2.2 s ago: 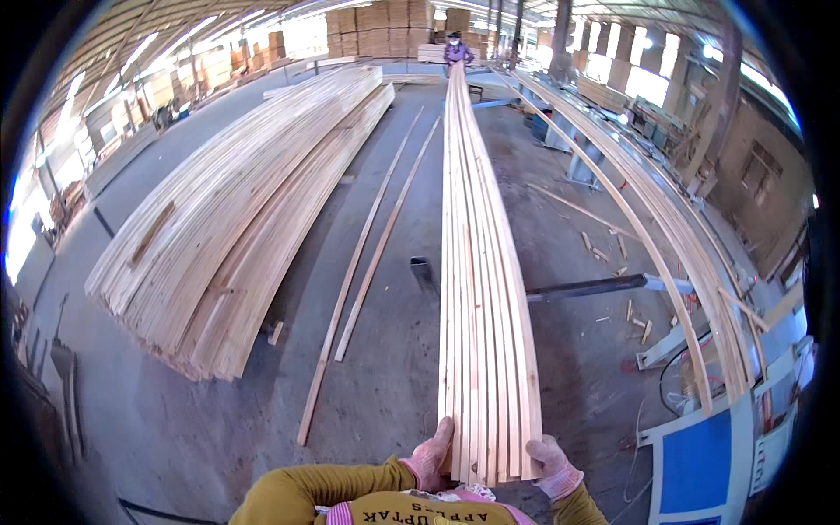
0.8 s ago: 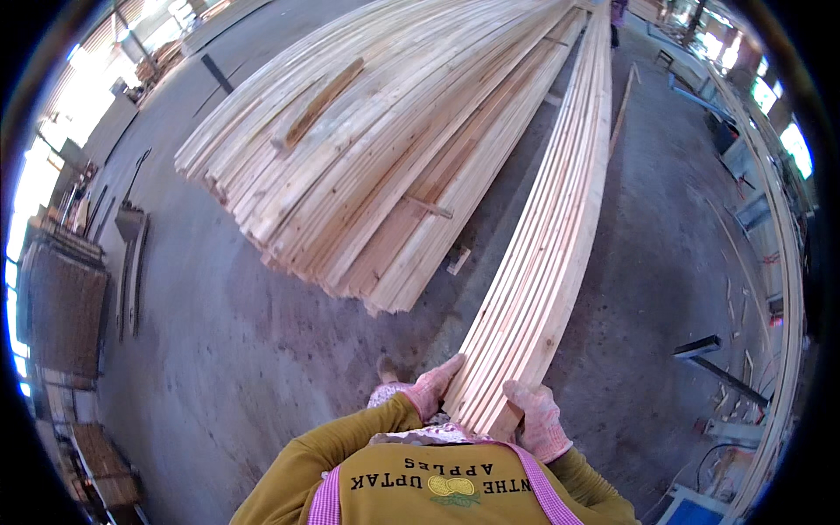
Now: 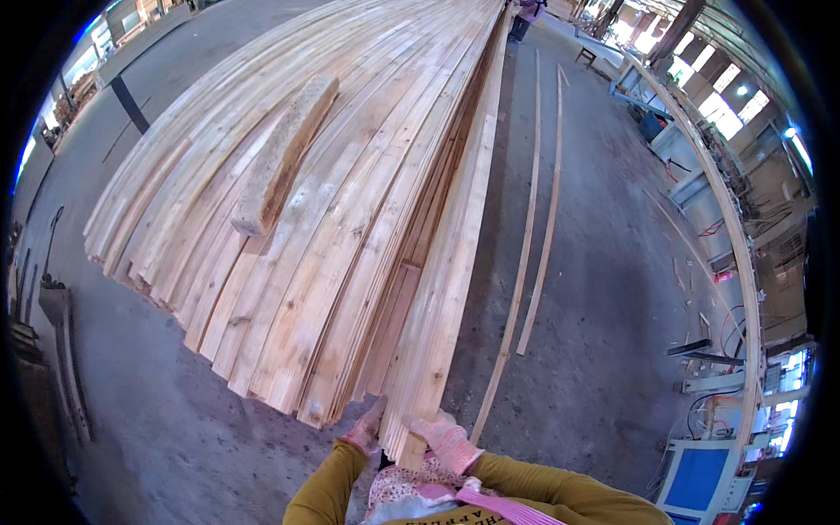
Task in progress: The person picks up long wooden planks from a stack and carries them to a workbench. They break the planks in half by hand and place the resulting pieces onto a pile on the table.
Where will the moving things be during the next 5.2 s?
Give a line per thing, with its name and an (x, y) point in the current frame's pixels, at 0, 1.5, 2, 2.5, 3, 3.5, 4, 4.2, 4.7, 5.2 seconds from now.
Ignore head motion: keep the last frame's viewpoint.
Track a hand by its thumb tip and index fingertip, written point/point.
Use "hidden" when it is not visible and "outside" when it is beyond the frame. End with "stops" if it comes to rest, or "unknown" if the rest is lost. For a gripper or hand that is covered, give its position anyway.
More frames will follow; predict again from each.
bundle of long wooden planks: (449, 249) (417, 244) (443, 194) stops
thick wooden block: (285, 151) (285, 151) (285, 151) (285, 151) (271, 146) (266, 153) (516, 404) (530, 448) (417, 339) (498, 365)
left hand: (382, 398)/(399, 406) (368, 429)/(380, 433) (351, 405)/(359, 411) (380, 431)/(399, 429) (275, 229)/(239, 195) (262, 185)/(266, 208) (449, 491)/(434, 429) (465, 519)/(465, 467) (397, 460)/(411, 438) (364, 450)/(377, 435)
right hand: (405, 421)/(408, 418) (383, 364)/(374, 376) (382, 425)/(375, 412) (443, 450)/(443, 443) (425, 477)/(431, 474) (412, 424)/(422, 397) (510, 413)/(514, 391) (528, 456)/(514, 442) (420, 383)/(448, 376) (466, 383)/(486, 372)

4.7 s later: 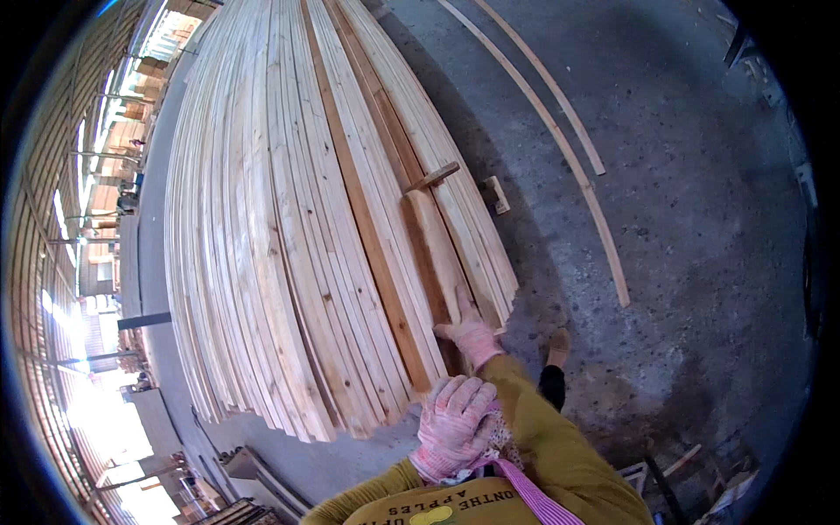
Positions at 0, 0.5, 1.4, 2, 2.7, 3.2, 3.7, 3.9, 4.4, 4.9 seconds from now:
thick wooden block: (438, 269) (542, 228) (362, 288) (202, 305) (254, 353) stops
left hand: (491, 414)/(492, 381) (463, 415)/(469, 392) (368, 385)/(322, 353) (293, 478)/(236, 449) (724, 433)/(726, 385) (792, 373)/(785, 351) unknown
right hand: (493, 301)/(523, 268) (530, 271)/(552, 237) (369, 343)/(399, 278) (256, 393)/(239, 324) (709, 395)/(705, 384) (775, 359)/(763, 354) (804, 327)/(800, 321) unknown

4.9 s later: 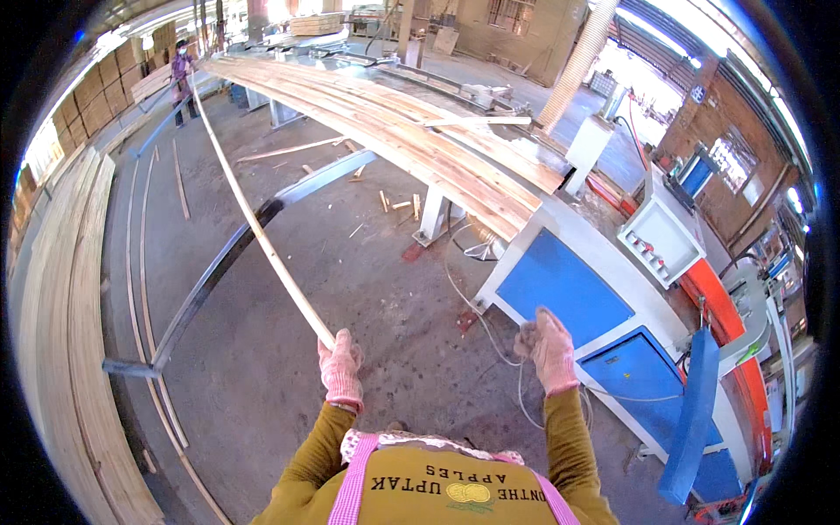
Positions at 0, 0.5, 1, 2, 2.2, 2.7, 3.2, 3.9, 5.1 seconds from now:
long thin wooden plank: (245, 213) (269, 194) (268, 194) (268, 194) (268, 194) (268, 194) (268, 194) hidden hidden
finger-jointed wooden plank: (475, 121) (475, 121) (472, 120) (650, 143) (693, 188) (747, 319) (753, 404) (694, 441) (661, 442)
left hand: (344, 332)/(334, 331) (389, 315)/(358, 320) (381, 365)/(341, 383) (540, 258)/(515, 237) (574, 291)/(552, 268) (636, 279)/(648, 231) (670, 322)/(684, 308) (658, 431)/(662, 407) (661, 426)/(659, 410)
right hand: (539, 315)/(534, 308) (523, 149)/(527, 154) (495, 118)/(494, 122) (671, 150)/(667, 133) (755, 228)/(754, 202) unknown

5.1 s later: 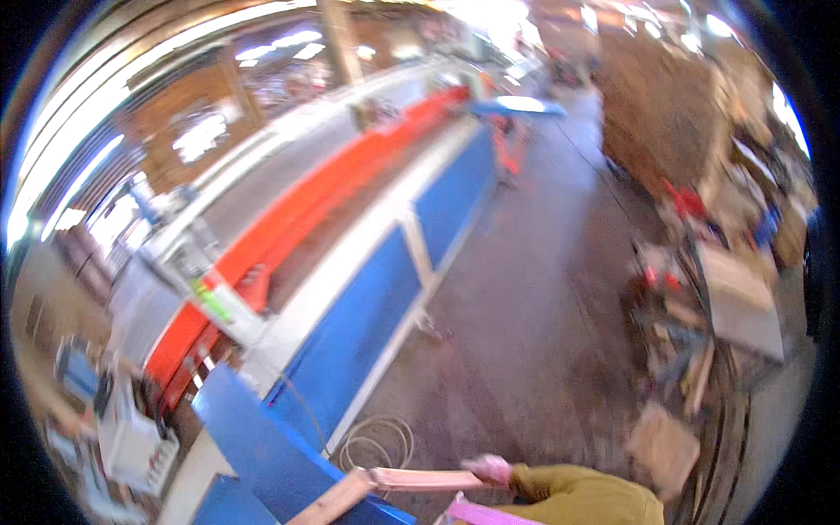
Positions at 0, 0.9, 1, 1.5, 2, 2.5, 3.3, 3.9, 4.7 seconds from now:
finger-jointed wooden plank: (328, 504) (373, 367) (379, 364) (413, 395) stops
short finger-jointed wood piece: (427, 480) (626, 302) (629, 301) (605, 287) (671, 255) (677, 262) (667, 278) (652, 261) (670, 266)
left hand: outside (348, 428)/(319, 428) (352, 431)/(324, 430) (564, 256)/(544, 244) (657, 201)/(664, 210) (677, 210)/(679, 218) (674, 236)/(678, 245) (663, 267)/(648, 272) (678, 272)/(665, 253)
right hand: (467, 469)/(471, 471) (645, 350)/(645, 349) (651, 352)/(651, 350) (652, 312)/(652, 302) (686, 304)/(679, 302) (676, 307)/(662, 307) (659, 298)/(658, 280) (672, 236)/(673, 220) (673, 275)/(670, 238)

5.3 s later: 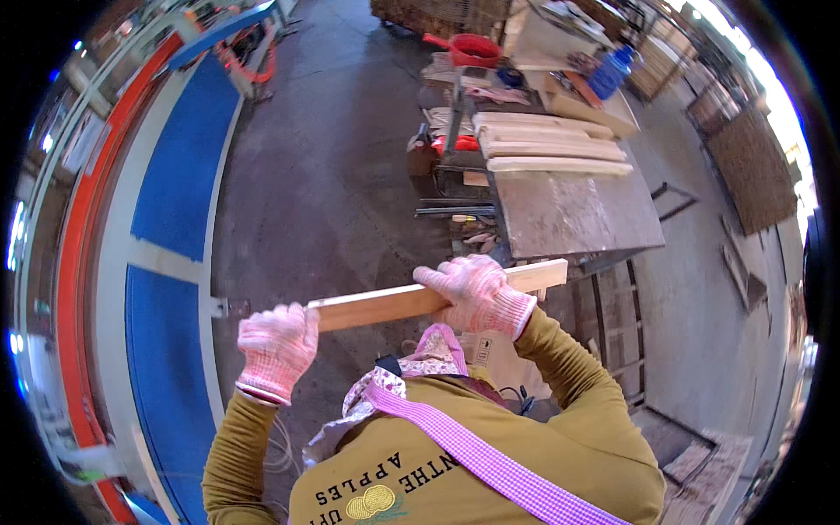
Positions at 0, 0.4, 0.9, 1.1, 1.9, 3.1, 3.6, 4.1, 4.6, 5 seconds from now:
finger-jointed wooden plank: (169, 523) (169, 523) (169, 523) (169, 523) (169, 523) outside outside (242, 524) outside outside
short finger-jointed wood piece: (427, 298) (450, 314) (518, 209) (511, 207) (543, 191) hidden hidden hidden hidden hidden
left hand: (311, 312)/(296, 321) (375, 309)/(359, 314) (342, 347)/(332, 357) (333, 359)/(325, 367) (337, 383)/(329, 392) (175, 477)/(173, 479) (204, 507)/(180, 505) (218, 459)/(217, 475) outside outside
right hand: (437, 318)/(425, 278) (446, 331)/(451, 302) (507, 222)/(506, 199) (500, 224)/(496, 202) (552, 189)/(550, 188) (258, 259)/(246, 223) (177, 346)/(154, 361) (237, 155)/(232, 152) (201, 387)/(179, 384) (184, 425)/(166, 415)

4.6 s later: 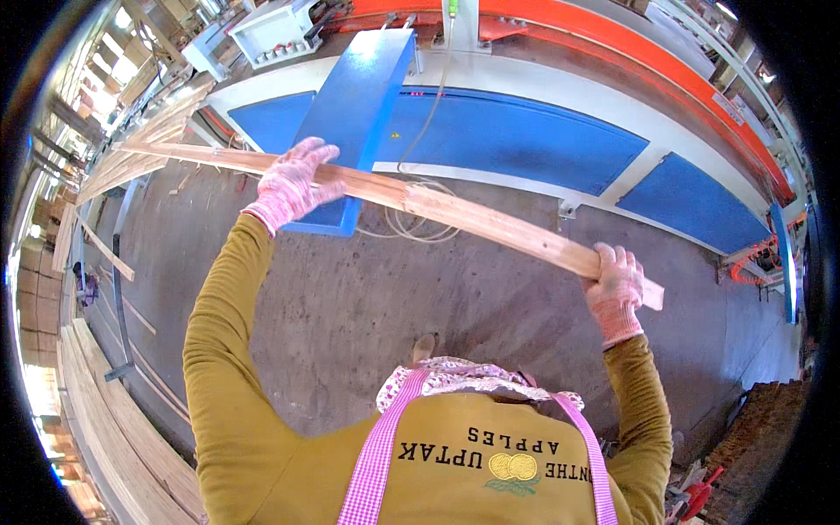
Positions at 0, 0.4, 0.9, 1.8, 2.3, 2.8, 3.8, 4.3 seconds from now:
finger-jointed wooden plank: (361, 185) (310, 174) (287, 182) (268, 194) (273, 187) (275, 180) (258, 170) (258, 170)
short finger-jointed wood piece: hidden hidden hidden (453, 261) (504, 216) (463, 238) (464, 288) (487, 354)
left hand: (337, 189)/(329, 151) (295, 160)/(281, 152) (287, 159)/(267, 175) (265, 165)/(254, 184) (265, 161)/(256, 179) (267, 156)/(258, 174) (401, 269)/(412, 225) (452, 344)/(484, 303)
right hand: (589, 277)/(599, 247) (568, 248)/(578, 219) (572, 259)/(580, 244) (512, 281)/(514, 279) (616, 241)/(619, 212) (514, 285)/(525, 277) (512, 365)/(531, 352) (506, 412)/(531, 397)

